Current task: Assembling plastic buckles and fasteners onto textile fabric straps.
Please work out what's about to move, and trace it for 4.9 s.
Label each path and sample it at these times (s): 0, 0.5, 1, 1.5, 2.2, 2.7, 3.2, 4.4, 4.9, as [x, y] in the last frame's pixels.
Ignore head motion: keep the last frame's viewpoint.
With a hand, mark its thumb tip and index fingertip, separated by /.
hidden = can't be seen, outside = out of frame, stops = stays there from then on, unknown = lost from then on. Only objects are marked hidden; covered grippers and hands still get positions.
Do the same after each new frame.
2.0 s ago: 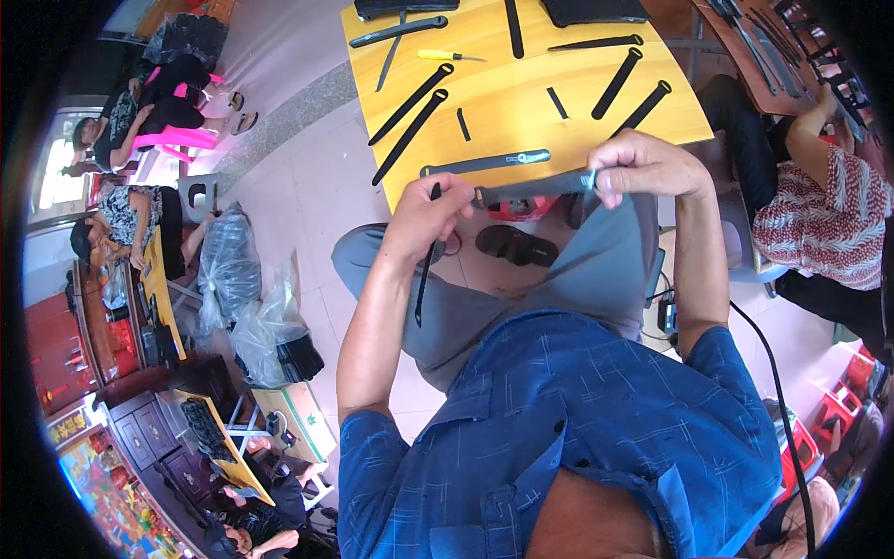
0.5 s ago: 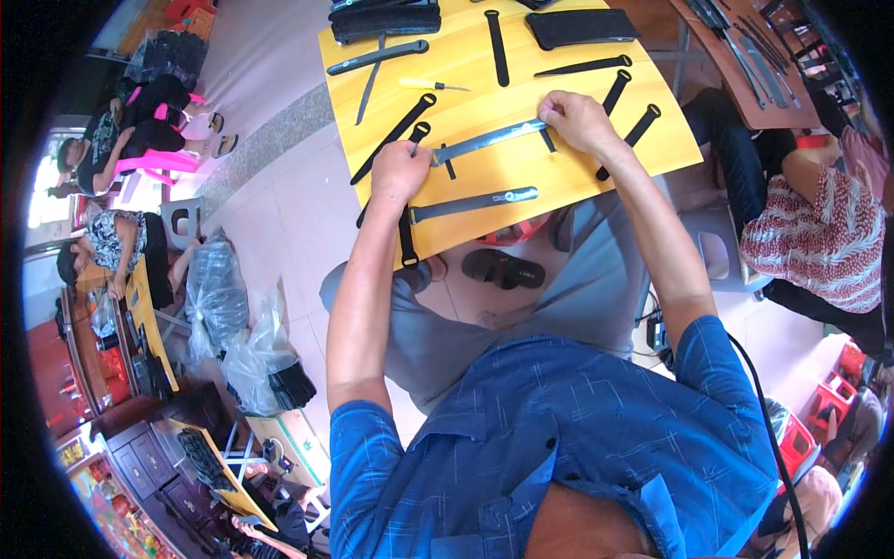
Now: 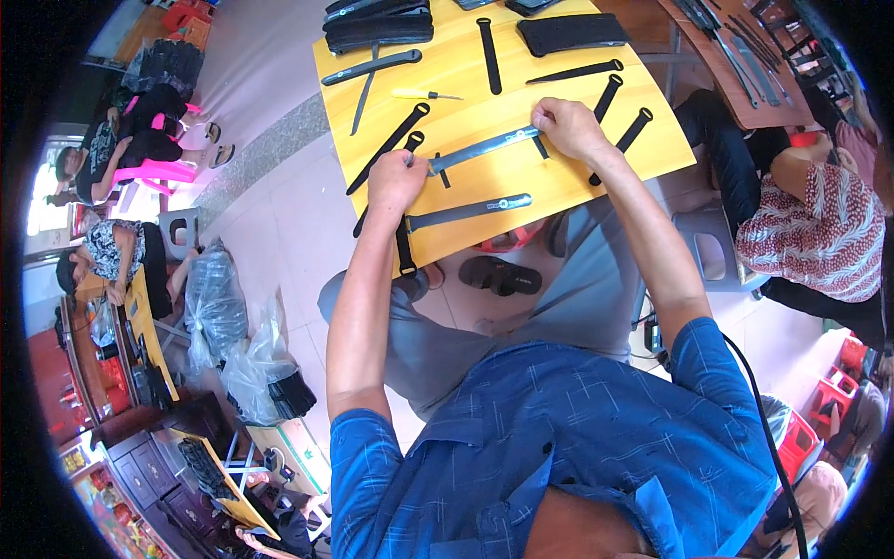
black hook-and-loop strap with logo: [402, 232] [406, 237] [404, 252] [410, 257] [418, 267] [471, 259] hidden [498, 214] [493, 180]
left hand: [422, 161]/[416, 172] [424, 161]/[414, 167] [422, 164]/[410, 155] [459, 190]/[428, 163] [450, 180]/[436, 155] [428, 172]/[472, 162] [580, 342]/[586, 290] [450, 228]/[442, 212] [438, 192]/[447, 202]
right hand: [534, 117]/[539, 117] [536, 119]/[541, 118] [528, 124]/[531, 110] [494, 198]/[487, 148] [512, 178]/[521, 128] [463, 264]/[445, 268] [500, 283]/[481, 268] [520, 218]/[509, 208] [532, 164]/[531, 165]

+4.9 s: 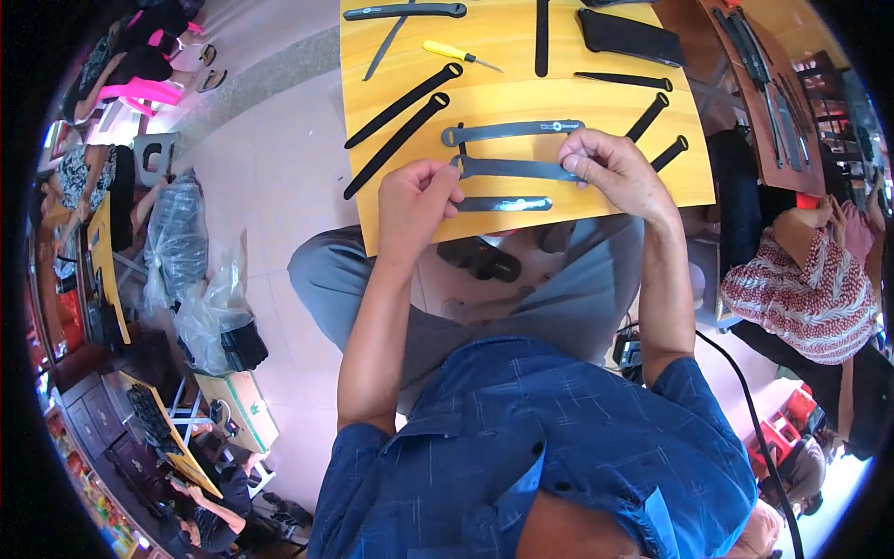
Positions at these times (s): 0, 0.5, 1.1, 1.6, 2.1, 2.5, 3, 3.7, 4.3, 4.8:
black hook-and-loop strap with logo: [518, 169] [503, 136] [498, 132] [497, 133] [498, 131] [498, 131] [499, 134] [497, 135] [498, 135] [512, 130]
left hand: [454, 168]/[460, 181] [445, 159]/[442, 175] [445, 156]/[442, 171] [445, 154]/[441, 170] [444, 154]/[440, 171] [444, 152]/[439, 171] [446, 154]/[441, 170] [445, 153]/[442, 165] [446, 149]/[434, 164] [447, 162]/[438, 171]
right hand: [565, 164]/[562, 163] [549, 134]/[548, 132] [551, 138]/[552, 134] [551, 140]/[551, 138] [549, 136]/[550, 135] [550, 137]/[550, 136] [549, 134]/[550, 135] [548, 131]/[551, 133] [538, 124]/[547, 126] [565, 116]/[580, 99]

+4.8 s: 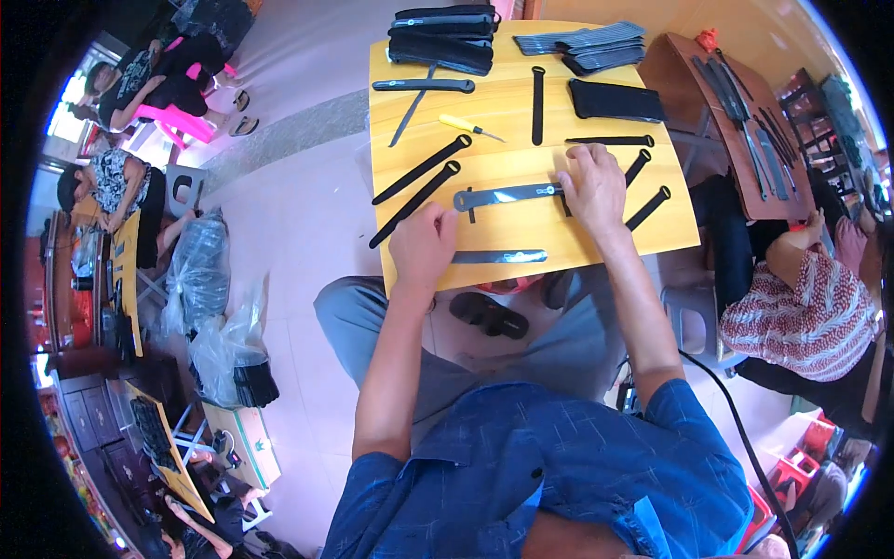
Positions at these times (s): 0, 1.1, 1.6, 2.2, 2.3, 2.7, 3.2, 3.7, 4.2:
left hand: [457, 221]/[449, 229] [513, 242]/[487, 196] [485, 256]/[463, 210] [485, 262]/[464, 217] [483, 263]/[464, 218] [445, 277]/[434, 241] [441, 315]/[433, 282] [407, 323]/[402, 302] [443, 293]/[436, 259]

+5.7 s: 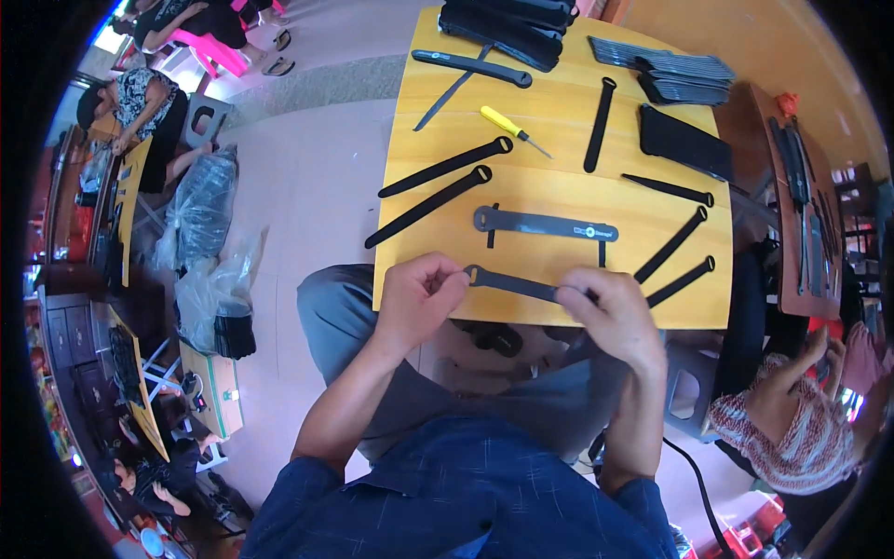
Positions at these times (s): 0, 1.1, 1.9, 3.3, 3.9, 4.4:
black hook-and-loop strap with logo: [528, 288] [540, 241] [545, 240] stops
left hand: [465, 279]/[463, 284] [478, 239]/[473, 244] [479, 239]/[469, 246] [481, 238]/[470, 236] [484, 258]/[489, 221] [493, 280]/[494, 239]
right hand: [561, 297]/[565, 295] [613, 245]/[612, 242] [610, 247]/[610, 245] [606, 238]/[606, 238] stops

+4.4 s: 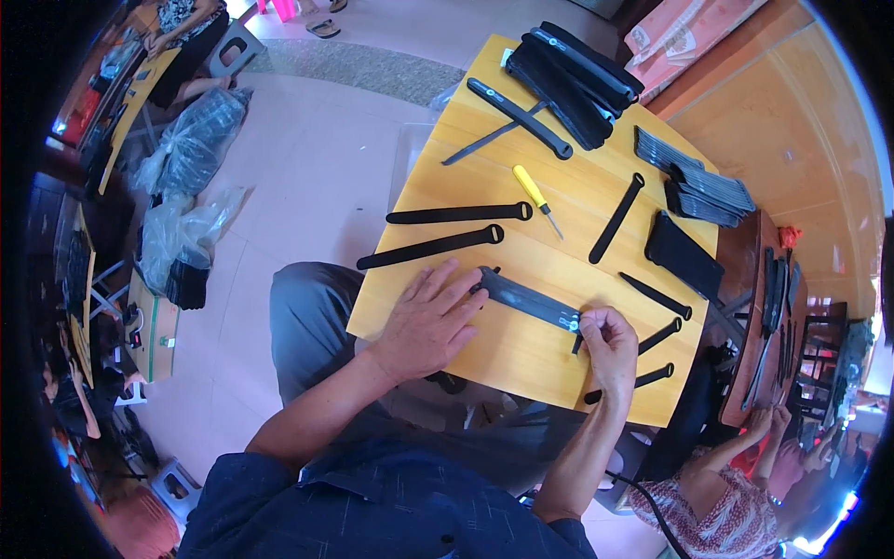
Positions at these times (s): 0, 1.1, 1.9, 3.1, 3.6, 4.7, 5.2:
left hand: [468, 334]/[481, 296] [477, 319]/[489, 286] [473, 315]/[483, 281] [472, 317]/[484, 281] [473, 314]/[484, 279] [484, 343]/[488, 276] [483, 334]/[485, 272]
right hand: [583, 319]/[582, 320] [588, 304]/[586, 307] [585, 306]/[590, 306] [475, 338]/[516, 290] [531, 336]/[588, 308] [504, 331]/[553, 296] [513, 329]/[560, 296]

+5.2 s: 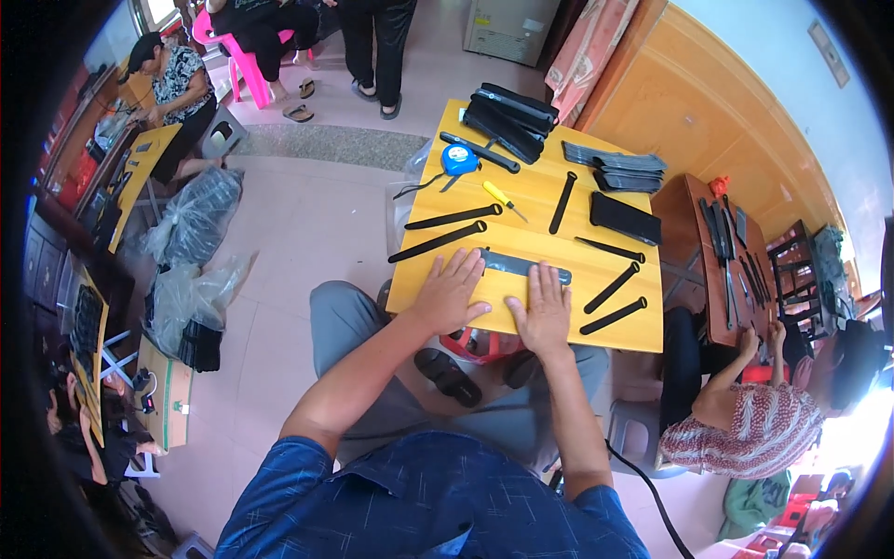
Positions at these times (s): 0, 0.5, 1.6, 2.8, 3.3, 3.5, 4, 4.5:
black hook-and-loop strap with logo: [437, 242] [437, 242] hidden [526, 285] [518, 277] stops
left hand: [488, 307]/[479, 261] [426, 263]/[410, 232] [500, 323]/[496, 295] [467, 281]/[464, 293] [468, 273]/[460, 281] stops
right hand: [509, 300]/[537, 269] [528, 297]/[565, 274] [511, 298]/[521, 265] [570, 289]/[567, 293] stops

